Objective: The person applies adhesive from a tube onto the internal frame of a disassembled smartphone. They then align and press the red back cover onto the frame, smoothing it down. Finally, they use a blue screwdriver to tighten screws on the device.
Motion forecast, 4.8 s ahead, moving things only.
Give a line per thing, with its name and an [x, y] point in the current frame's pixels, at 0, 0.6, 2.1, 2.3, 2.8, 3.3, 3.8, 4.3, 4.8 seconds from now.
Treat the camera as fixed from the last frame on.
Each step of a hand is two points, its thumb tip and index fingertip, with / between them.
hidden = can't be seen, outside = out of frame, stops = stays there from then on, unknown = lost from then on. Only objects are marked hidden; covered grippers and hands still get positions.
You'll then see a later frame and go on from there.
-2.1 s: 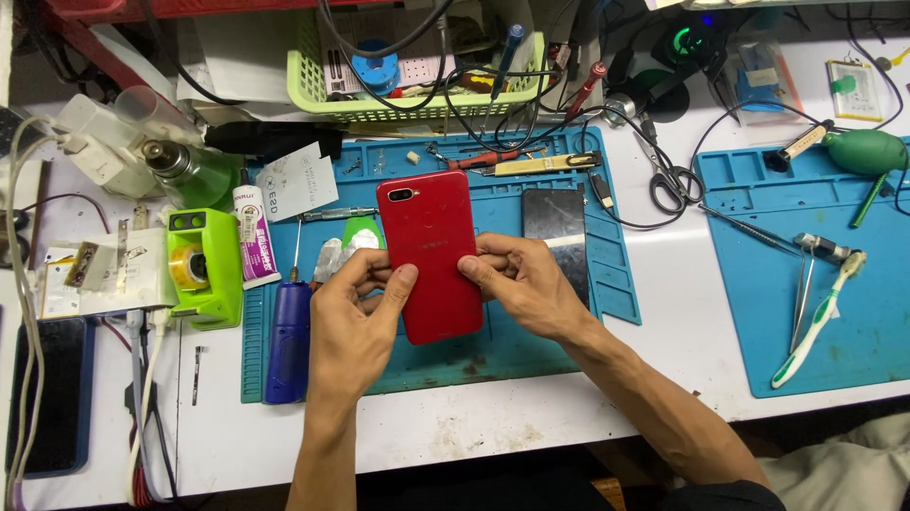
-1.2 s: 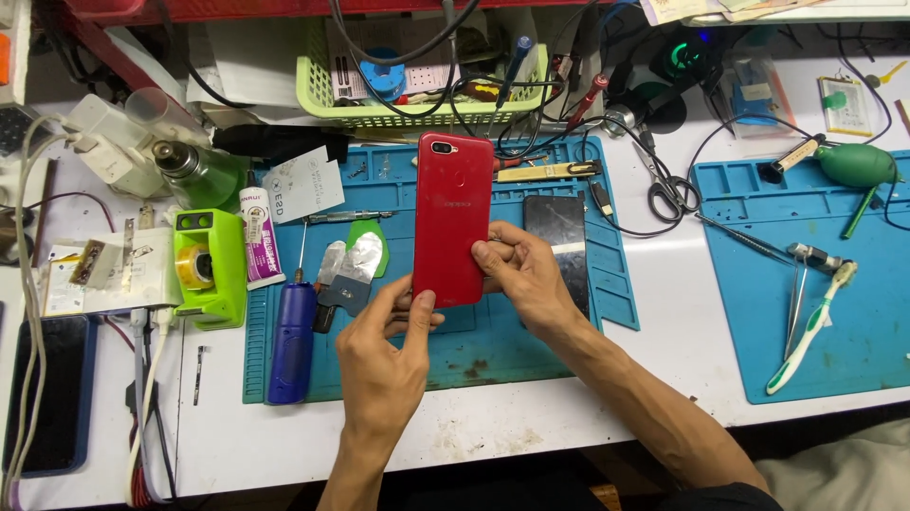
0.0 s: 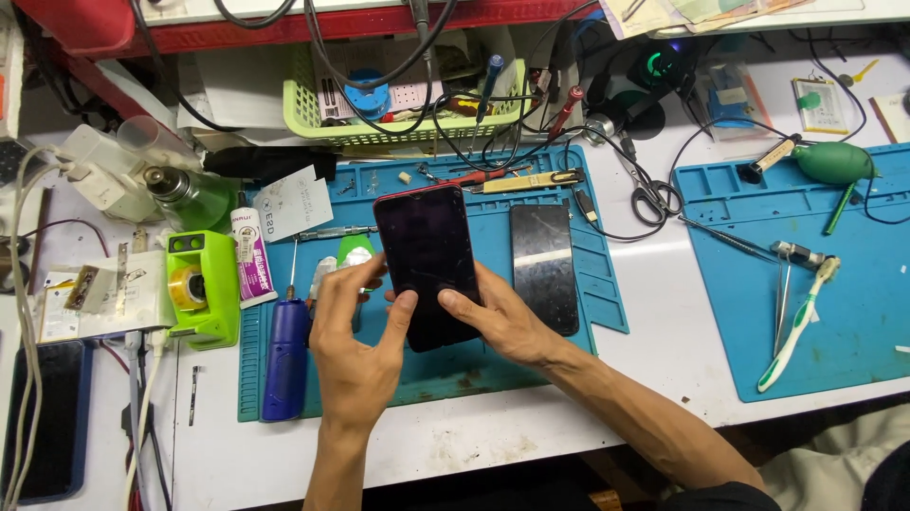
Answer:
red smartphone: [428, 267] [433, 262] [432, 261] [448, 246] [454, 244] [441, 257] [440, 259] [443, 254] [423, 278]
left hand: [409, 292]/[384, 253] [403, 293]/[407, 260] [396, 278]/[409, 286] [414, 293]/[416, 259] [423, 311]/[416, 264] [410, 293]/[408, 277] [408, 298]/[405, 275] [414, 320]/[407, 270] [381, 263]/[404, 307]
right hand: [443, 296]/[417, 253] [440, 284]/[422, 250] [437, 283]/[425, 246] [447, 270]/[438, 238] [457, 267]/[442, 250] [447, 280]/[434, 249] [445, 279]/[432, 243] [445, 277]/[433, 242] [428, 299]/[415, 267]

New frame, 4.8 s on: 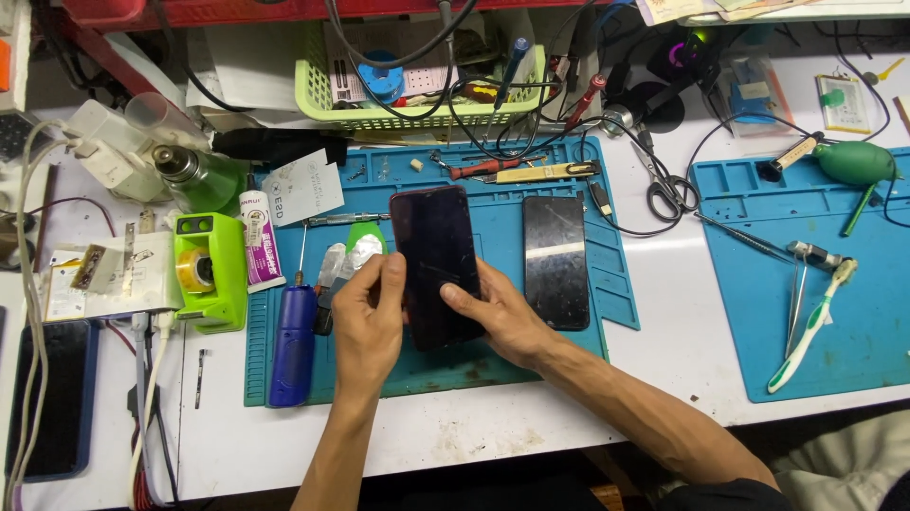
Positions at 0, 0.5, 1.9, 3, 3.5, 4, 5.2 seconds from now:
red smartphone: [437, 267] [454, 248] [419, 315] stops
blue electric screwdriver tool: [293, 339] [293, 328] [290, 412] [292, 408] [295, 407] [294, 407] [265, 395]
left hand: [395, 251]/[417, 297] [320, 321]/[267, 304] [318, 422]/[320, 382] [315, 419]/[313, 370] [320, 419]/[319, 373] [316, 420]/[309, 367] [284, 406]/[276, 359]
right hand: [441, 289]/[428, 256] [456, 272]/[435, 243] [441, 341]/[404, 308] [444, 334]/[406, 304] [446, 332]/[410, 302] [441, 333]/[408, 301] [440, 337]/[409, 310]

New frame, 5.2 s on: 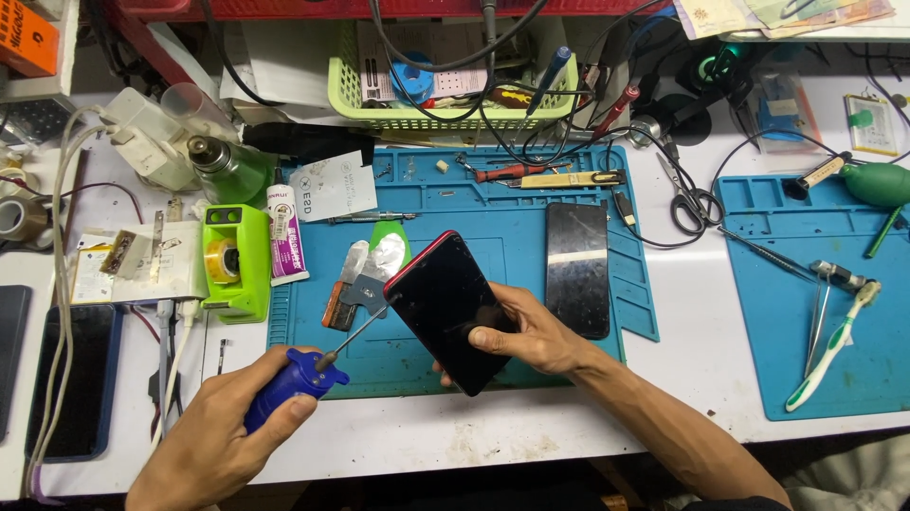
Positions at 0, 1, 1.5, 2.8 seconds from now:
red smartphone: [449, 311] [441, 292] [447, 283] [464, 267]
blue electric screwdriver tool: [289, 389] [289, 380] [346, 368] [399, 379]
left hand: [308, 401]/[299, 353] [305, 385]/[301, 355] [360, 357]/[372, 350] [406, 346]/[425, 356]
right hand: [473, 340]/[439, 312] [455, 325]/[433, 289] [459, 308]/[449, 264] [469, 290]/[462, 253]

